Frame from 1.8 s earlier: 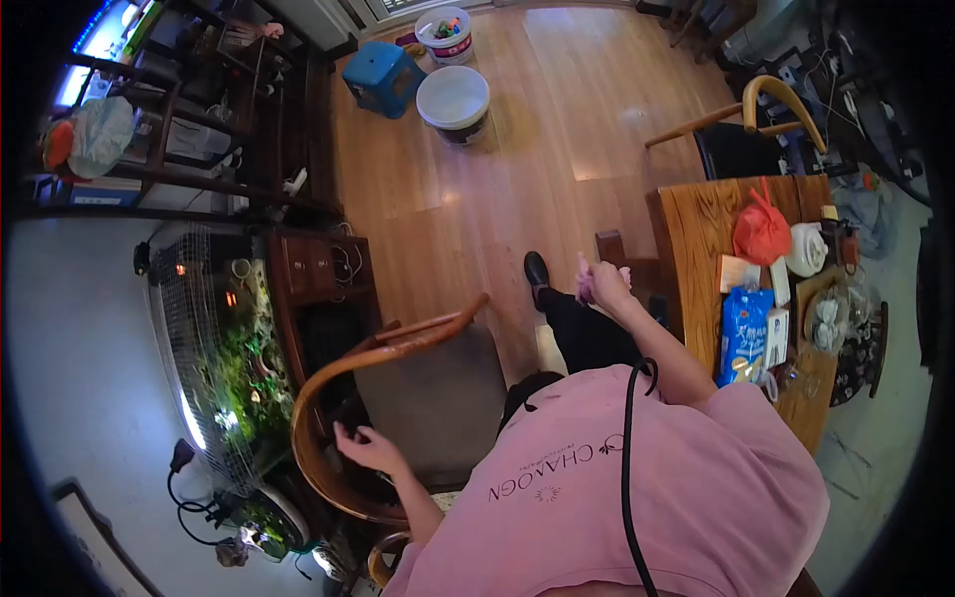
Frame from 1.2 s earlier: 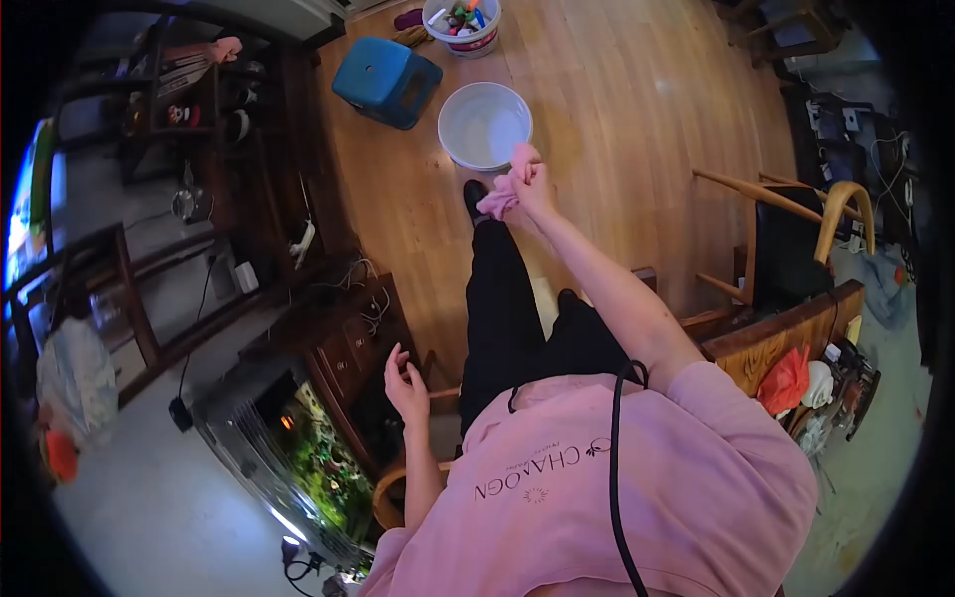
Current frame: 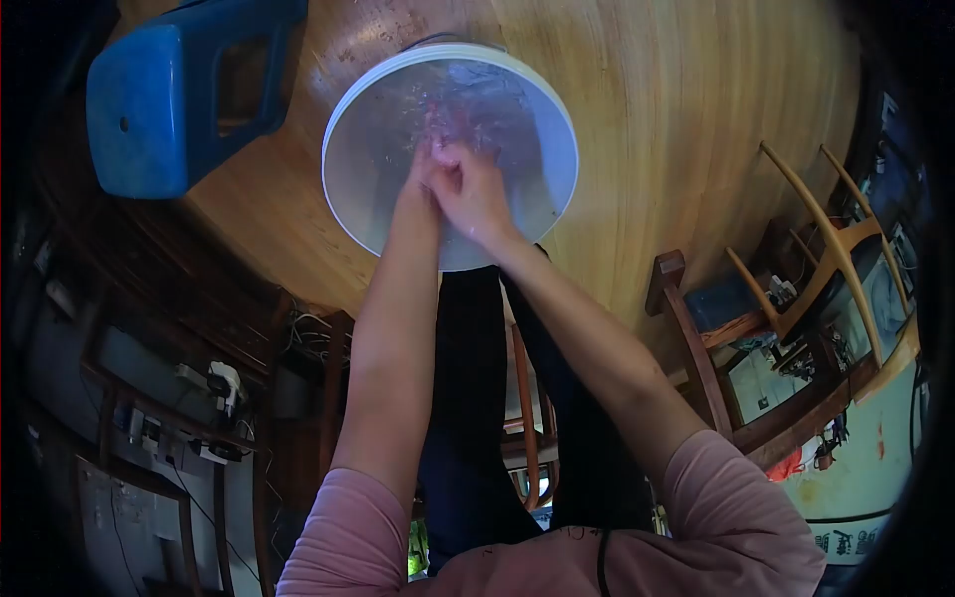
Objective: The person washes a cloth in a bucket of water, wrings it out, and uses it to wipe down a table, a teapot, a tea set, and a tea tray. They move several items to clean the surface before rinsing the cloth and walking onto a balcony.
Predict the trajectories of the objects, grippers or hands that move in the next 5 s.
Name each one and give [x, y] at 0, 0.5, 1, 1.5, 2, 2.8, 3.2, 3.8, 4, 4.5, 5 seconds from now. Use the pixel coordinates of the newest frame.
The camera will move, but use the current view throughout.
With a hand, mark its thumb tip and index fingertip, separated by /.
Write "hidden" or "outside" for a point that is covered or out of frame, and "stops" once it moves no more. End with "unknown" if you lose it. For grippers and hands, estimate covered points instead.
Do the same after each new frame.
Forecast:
pink cloth: [446, 137] [447, 112] [447, 157] [453, 127] [454, 135] [482, 243] [484, 274] [519, 345] [527, 370] [463, 209] [574, 545]
left hand: [435, 128]/[452, 121] [424, 102]/[418, 110] [410, 137]/[406, 124] [431, 128]/[419, 127] [451, 208]/[423, 181] [482, 218]/[503, 225] [477, 274]/[515, 275] [530, 312]/[549, 302] [553, 350]/[549, 343] [463, 229]/[439, 215] [578, 544]/[596, 554]
right hand: [431, 172]/[435, 159] [472, 92]/[475, 93] [483, 181]/[474, 161] [469, 113]/[476, 100] [455, 193]/[446, 170] [455, 154]/[474, 157] [477, 183]/[465, 182] [521, 287]/[486, 231] [472, 343]/[414, 269] [495, 139]/[495, 140] [615, 512]/[469, 467]

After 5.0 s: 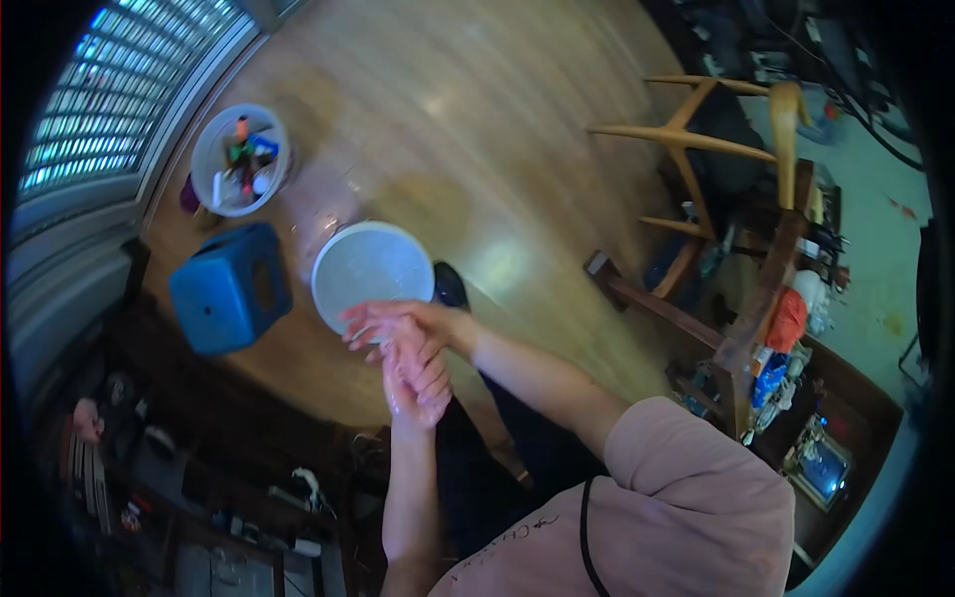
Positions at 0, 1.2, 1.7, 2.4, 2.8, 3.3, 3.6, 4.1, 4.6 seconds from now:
pink cloth: [406, 358] [380, 325] [417, 385] [543, 550] [686, 426] [615, 388] [773, 396] [808, 442] [780, 430]
left hand: [393, 345]/[417, 360] [394, 335]/[378, 334] [394, 389]/[371, 379] [524, 555]/[543, 525] [445, 405]/[468, 348] [614, 371]/[638, 381] [701, 360]/[731, 364] [828, 443]/[812, 440] [798, 400]/[782, 400]
right hand: [372, 310]/[341, 318] [379, 296]/[375, 296] [396, 324]/[385, 329] [595, 547]/[589, 520] [784, 464]/[775, 449] [808, 517]/[817, 520] [781, 456]/[781, 426] [826, 424]/[827, 401] [791, 440]/[777, 427]

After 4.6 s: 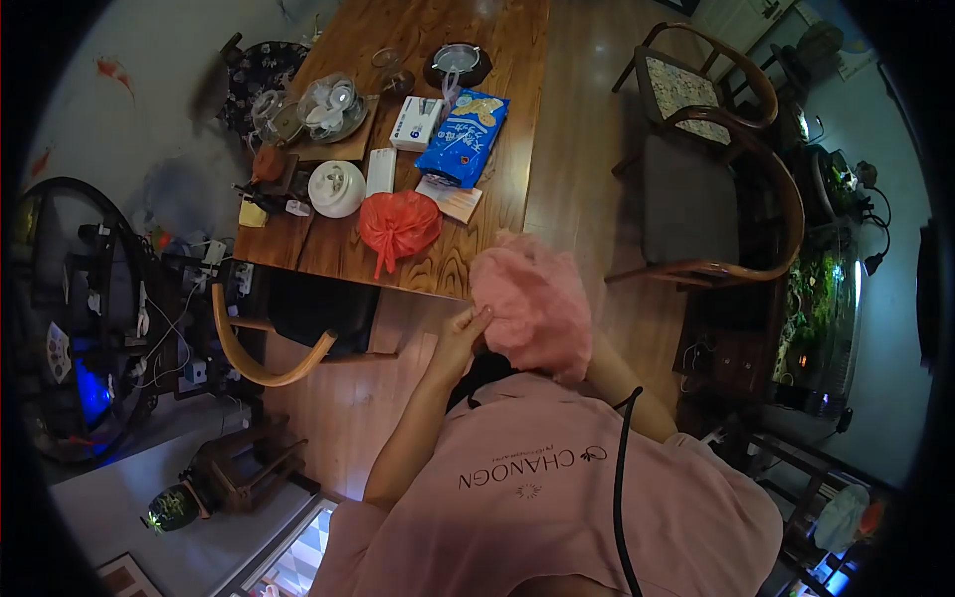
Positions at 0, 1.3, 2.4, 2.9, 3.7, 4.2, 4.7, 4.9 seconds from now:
pink cloth: [533, 306] [525, 192] [508, 178] [508, 181] [520, 168] [517, 66] [481, 140] [453, 104]
blue cracker bag: [463, 137] [463, 137] [463, 137] [463, 137] [476, 128] [463, 141] [419, 144] [410, 149]
orange and white leaflet: [451, 197] [451, 197] [424, 130] [414, 115] [393, 118] stops
small clear bag with red contents: [449, 91] [449, 91] [449, 91] [449, 91] [454, 87] [439, 101] [388, 106] [378, 109]
left hand: [483, 309]/[497, 308] [409, 167]/[398, 166] [430, 163]/[405, 105] [438, 134]/[396, 98] [489, 109]/[456, 89] [478, 122]/[450, 104] [430, 120]/[393, 106] [419, 125]/[383, 112]
right hand: [537, 266]/[531, 281] [536, 187]/[529, 180] [522, 159]/[520, 160] [522, 160]/[520, 158] [537, 152]/[531, 150] [506, 66]/[513, 54] [476, 146]/[474, 130] [445, 112]/[442, 97]

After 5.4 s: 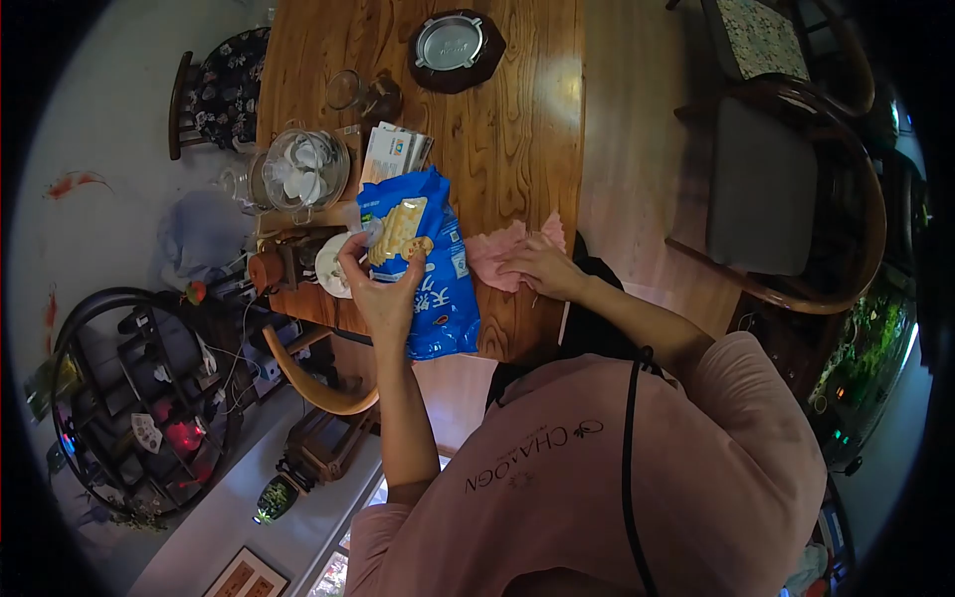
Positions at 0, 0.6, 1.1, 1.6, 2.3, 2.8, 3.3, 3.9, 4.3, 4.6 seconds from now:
pink cloth: [510, 254] [549, 210] [533, 265] [527, 271] [527, 271] [525, 265] [524, 295] stops
blue cracker bag: [419, 263] [479, 202] [486, 185] [480, 178] [466, 176] stops
small clear bag with red contents: [358, 227] [418, 149] [433, 138] [411, 181] [413, 160] [421, 168] stops
glass pitcher of tea: [376, 99] [376, 99] [376, 99] [376, 99] [376, 99] [376, 99] [376, 99] [366, 39] [249, 254] [351, 473]
left hand: [416, 251]/[364, 237] [486, 178]/[435, 154] [479, 161]/[443, 145] [385, 185]/[382, 176] [396, 189]/[380, 170] [342, 225]/[326, 215] [419, 350]/[392, 341] [440, 427]/[424, 423] [517, 463]/[521, 462] [571, 469]/[571, 471]
right hand: [524, 275]/[500, 266] [537, 231]/[519, 206] [526, 282]/[512, 256] [504, 195]/[516, 179] [515, 182]/[524, 165] [522, 289]/[501, 271] [403, 169]/[393, 147] [359, 57]/[345, 34] [200, 259]/[177, 233] [350, 487]/[326, 484]

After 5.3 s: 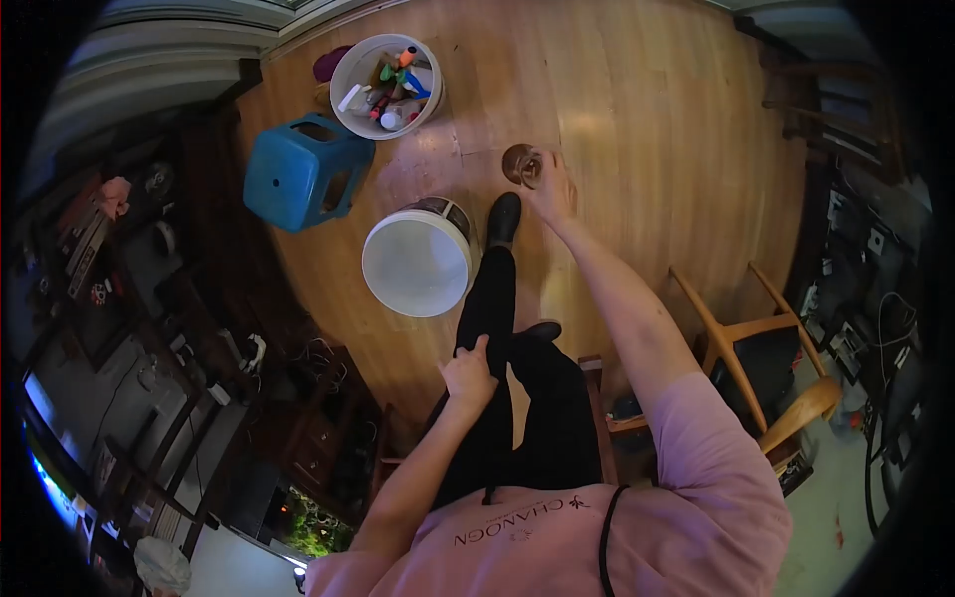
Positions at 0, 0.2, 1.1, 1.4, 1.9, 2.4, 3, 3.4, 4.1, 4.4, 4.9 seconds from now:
pink cloth: [610, 535] [610, 535] [610, 535] [610, 535] [610, 535] [624, 513] [628, 526] [619, 526] [675, 514] [674, 513] [669, 508]
knotted red plastic bag: [667, 526] [667, 526] [667, 526] [667, 526] [667, 526] [667, 525] [691, 526] [654, 550] [630, 537] stops
glass pitcher of tea: [521, 164] [485, 128] [479, 122] stops
light wooden chair with black seat: [758, 373] [758, 373] [758, 373] [758, 373] [758, 373] [758, 373] [758, 373] [758, 373] [758, 373] [763, 390] [802, 332]
left hand: [490, 380]/[482, 337] [485, 372]/[474, 327] [496, 374]/[491, 332] [540, 370]/[547, 329] [733, 472]/[746, 458] [665, 536]/[679, 533] [707, 542]/[707, 542] [669, 565]/[669, 568] [818, 395]/[840, 379] [811, 384]/[807, 373] [874, 256]/[865, 249]
right hand: [522, 186]/[535, 150] [485, 145]/[492, 113] [546, 308]/[553, 277] [615, 450]/[630, 427] [576, 543]/[591, 540] [624, 520]/[635, 524] [639, 529]/[637, 537] [636, 528]/[640, 535] [684, 515]/[690, 525] [685, 514]/[690, 521] [683, 503]/[688, 513]

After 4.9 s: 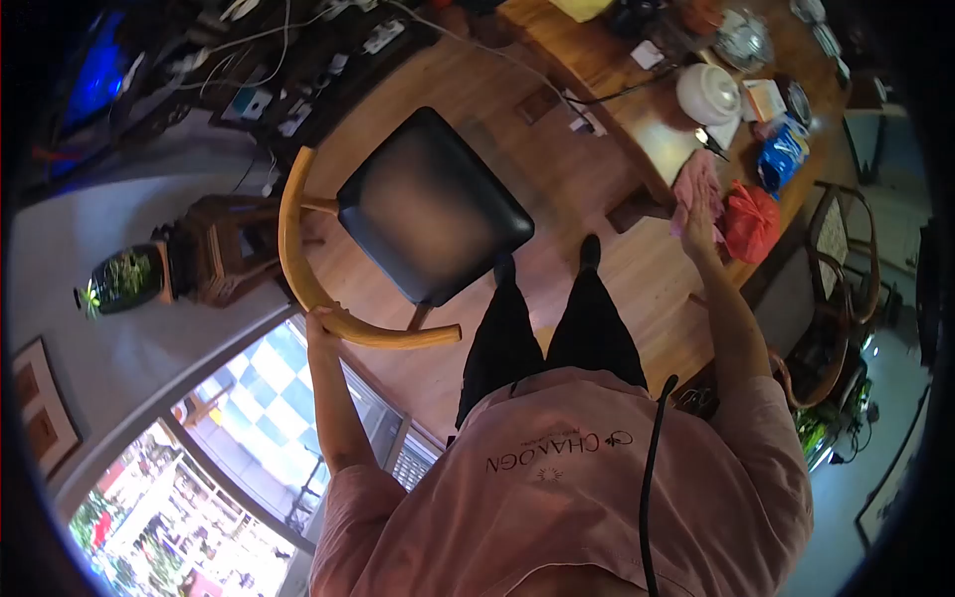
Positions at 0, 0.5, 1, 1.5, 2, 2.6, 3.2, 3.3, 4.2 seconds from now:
pink cloth: [697, 191] [698, 191] [699, 189] [676, 176] [685, 195] [686, 210] [698, 207] [701, 206] [700, 185]
light wooden chair with black seat: [422, 212] [376, 294] [376, 298] [506, 175] hidden hidden hidden hidden hidden
bunch of keys: [710, 143] [710, 143] [710, 143] [710, 143] [719, 153] [701, 142] [805, 209] [793, 226] [770, 213]
left hand: [324, 310]/[329, 303] [312, 408]/[320, 396] [298, 402]/[283, 422] [685, 156]/[698, 144] [706, 152]/[709, 150] [703, 163]/[704, 159] [803, 213]/[803, 206] [798, 228]/[797, 219] [728, 138]/[730, 127]
right hand: [679, 201]/[692, 175] [682, 202]/[694, 176] [681, 202]/[698, 178] [661, 192]/[666, 162] [685, 214]/[694, 186] [684, 230]/[699, 214] [696, 229]/[712, 213] [699, 227]/[717, 212] [693, 192]/[706, 175]

